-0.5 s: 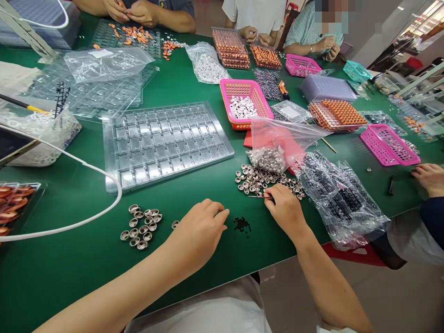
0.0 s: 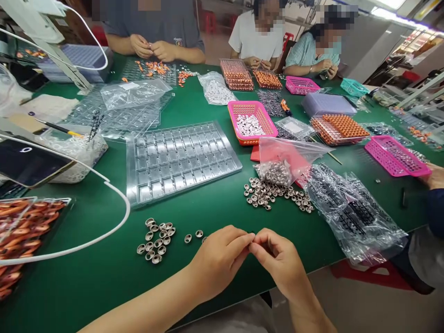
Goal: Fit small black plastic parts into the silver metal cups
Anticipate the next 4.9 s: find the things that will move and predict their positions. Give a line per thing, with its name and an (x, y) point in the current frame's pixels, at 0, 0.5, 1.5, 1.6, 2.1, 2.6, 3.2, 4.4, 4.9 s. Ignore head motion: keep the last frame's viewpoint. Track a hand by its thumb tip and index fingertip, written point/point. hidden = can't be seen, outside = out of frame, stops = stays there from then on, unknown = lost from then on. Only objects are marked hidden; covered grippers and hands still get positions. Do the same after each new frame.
metal tweezers: (285, 221) (306, 239) (297, 238) (297, 238) (286, 250) (284, 247) (298, 253) (294, 260) (295, 261)
left hand: (250, 248)/(258, 240) (253, 239)/(254, 232) (253, 239)/(254, 234) (254, 244)/(252, 237) (254, 250)/(248, 242) (249, 248)/(256, 238) (248, 241)/(250, 236) stops
right hand: (253, 244)/(254, 253) (300, 236)/(284, 233) (283, 235)/(280, 229) (284, 235)/(281, 230) (269, 250)/(268, 244) (267, 248)/(264, 243) (281, 252)/(279, 247) (277, 258)/(274, 254) (277, 260)/(275, 254)

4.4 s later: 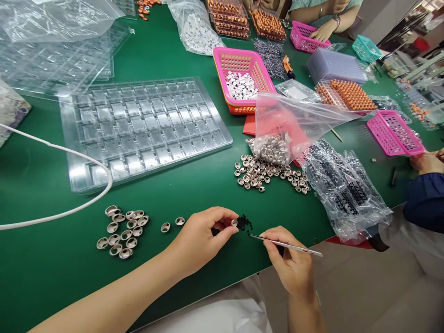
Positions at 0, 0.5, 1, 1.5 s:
metal tweezers: (287, 245) (287, 246) (285, 248) (295, 250)
left hand: (235, 226)/(238, 221) (236, 227)/(238, 221) (236, 227)/(239, 220) (240, 235)/(243, 226)

